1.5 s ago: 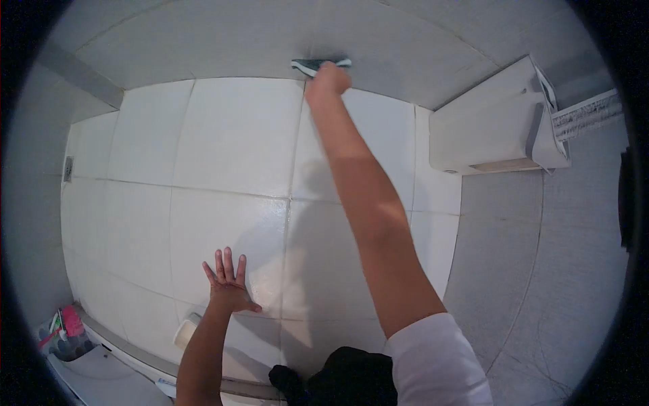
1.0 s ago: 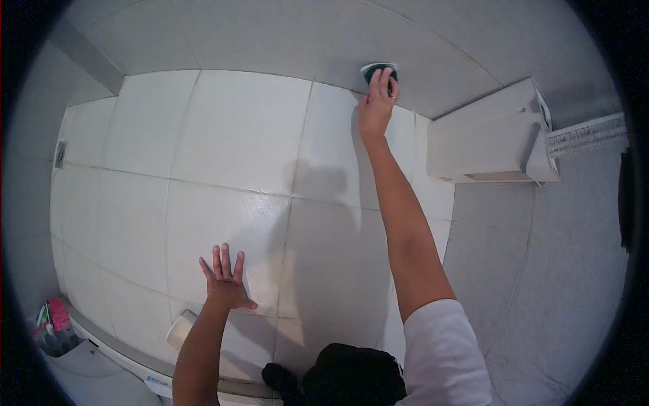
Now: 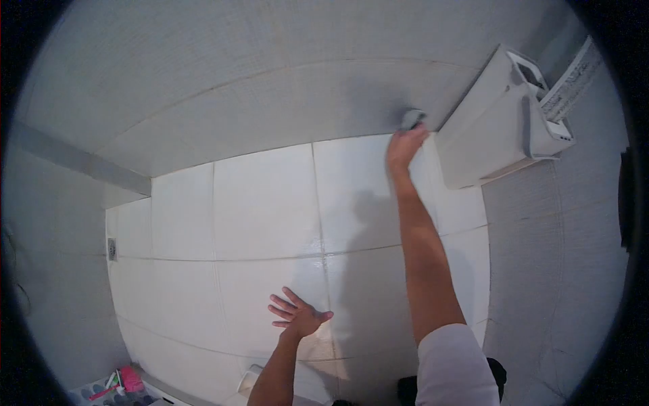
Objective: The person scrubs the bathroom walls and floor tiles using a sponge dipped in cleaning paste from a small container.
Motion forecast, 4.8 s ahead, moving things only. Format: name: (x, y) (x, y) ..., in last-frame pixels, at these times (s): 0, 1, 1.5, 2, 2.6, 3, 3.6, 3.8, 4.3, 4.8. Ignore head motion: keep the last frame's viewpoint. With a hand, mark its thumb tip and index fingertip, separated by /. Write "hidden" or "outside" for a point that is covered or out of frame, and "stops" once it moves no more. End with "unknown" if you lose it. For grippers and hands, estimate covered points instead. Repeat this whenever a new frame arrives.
green and white scouring sponge: (413, 121) (322, 135) (309, 115) (342, 133) (366, 137) (335, 136) (425, 141) (348, 138) (354, 139) (344, 137)
right hand: (388, 122)/(397, 115) (324, 124)/(330, 130) (315, 107)/(318, 113) (344, 126)/(351, 132) (367, 129)/(374, 133) (336, 138)/(346, 134) (416, 131)/(413, 135) (350, 144)/(353, 145) (344, 147)/(336, 137) (345, 147)/(337, 133)

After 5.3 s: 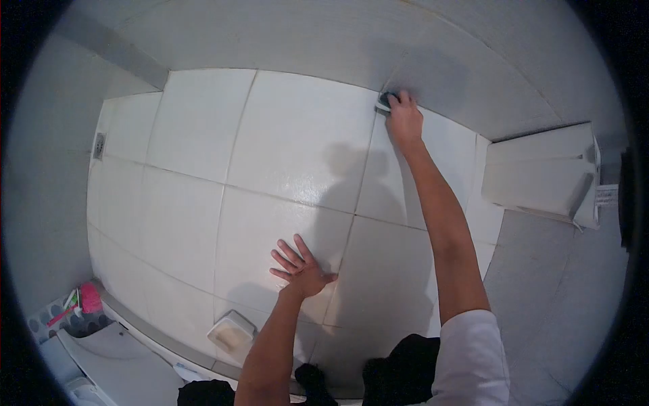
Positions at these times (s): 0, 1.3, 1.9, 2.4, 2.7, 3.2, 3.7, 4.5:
green and white scouring sponge: (389, 103) (390, 95) (350, 70) (336, 94) (337, 91) (255, 147) (372, 102) (458, 127)
right hand: (383, 104)/(382, 96) (397, 102)/(390, 83) (358, 85)/(348, 66) (333, 106)/(331, 91) (331, 106)/(331, 89) (256, 160)/(259, 142) (361, 108)/(375, 96) (437, 125)/(446, 122)

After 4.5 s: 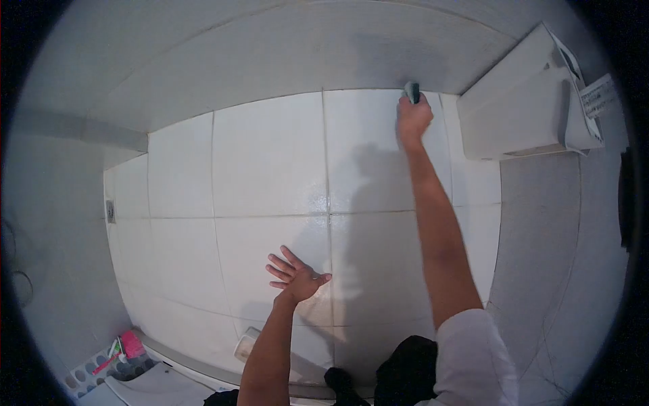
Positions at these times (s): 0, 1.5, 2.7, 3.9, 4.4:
green and white scouring sponge: (412, 93) (411, 37) (437, 41) (291, 138) (354, 112)
right hand: (389, 100)/(398, 94) (414, 56)/(439, 33) (441, 55)/(446, 23) (304, 143)/(306, 129) (349, 126)/(350, 111)

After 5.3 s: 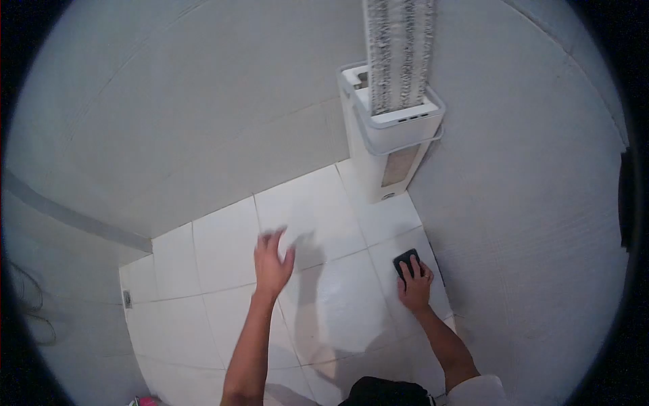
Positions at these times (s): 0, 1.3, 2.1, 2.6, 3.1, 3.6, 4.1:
green and white scouring sponge: (408, 264) (461, 225) (475, 216) (474, 153) (453, 26) outside hidden
white mop bucket with flat mop: (388, 137) (379, 144) (371, 137) stops
left hand: (293, 255)/(281, 234) (369, 136)/(359, 125) (514, 129)/(516, 107) (434, 262)/(386, 242) stops
right hand: (402, 280)/(404, 263) (457, 240)/(460, 223) (470, 231)/(472, 214) (470, 162)/(474, 140) (447, 26)/(451, 10) (480, 1)/outside unknown

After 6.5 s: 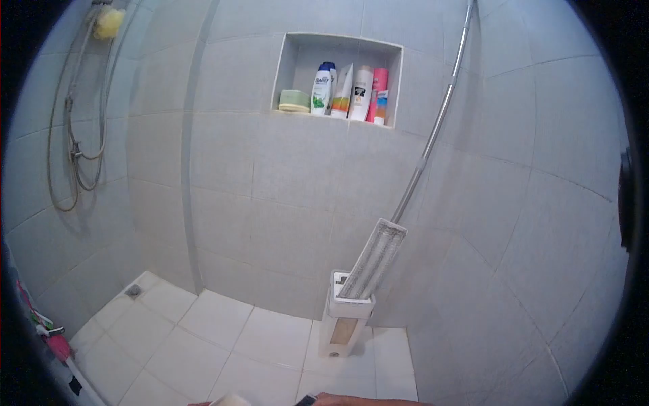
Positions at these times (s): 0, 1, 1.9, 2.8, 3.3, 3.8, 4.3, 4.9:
green and white scouring sponge: (306, 401) (282, 360) (290, 376) (308, 405) (373, 367) (463, 238) (446, 268) (455, 208)
small white cleaning paste tub: (231, 401) (265, 373) (275, 389) (288, 393) outside (338, 402) stops
left hand: (213, 404)/(217, 404) (256, 384)/(251, 378) (273, 397)/(267, 390) (285, 402)/(282, 393) outside (316, 398)/(296, 371) (318, 392)/(293, 368) (319, 393)/(293, 369)
right hand: outside (290, 368)/(282, 362) (291, 385)/(290, 380) outside/(314, 402) (390, 358)/(379, 352) (461, 256)/(459, 243) (450, 272)/(448, 264) (448, 224)/(452, 212)

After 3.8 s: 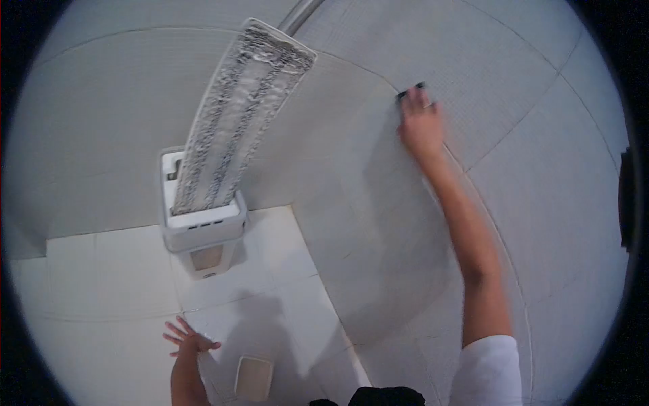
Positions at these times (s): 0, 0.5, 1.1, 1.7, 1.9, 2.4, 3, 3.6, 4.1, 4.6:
green and white scouring sponge: (411, 95) (363, 132) (404, 44) (341, 89) (388, 49) (334, 27) (334, 41) (439, 21) (434, 48) (467, 17)
right hand: (402, 124)/(402, 102) (370, 140)/(366, 127) (385, 64)/(397, 48) (342, 96)/(350, 74) (365, 67)/(384, 49) (342, 41)/(359, 17) (319, 50)/(339, 25) (419, 42)/(422, 37) (440, 59)/(439, 51) (460, 37)/(459, 31)

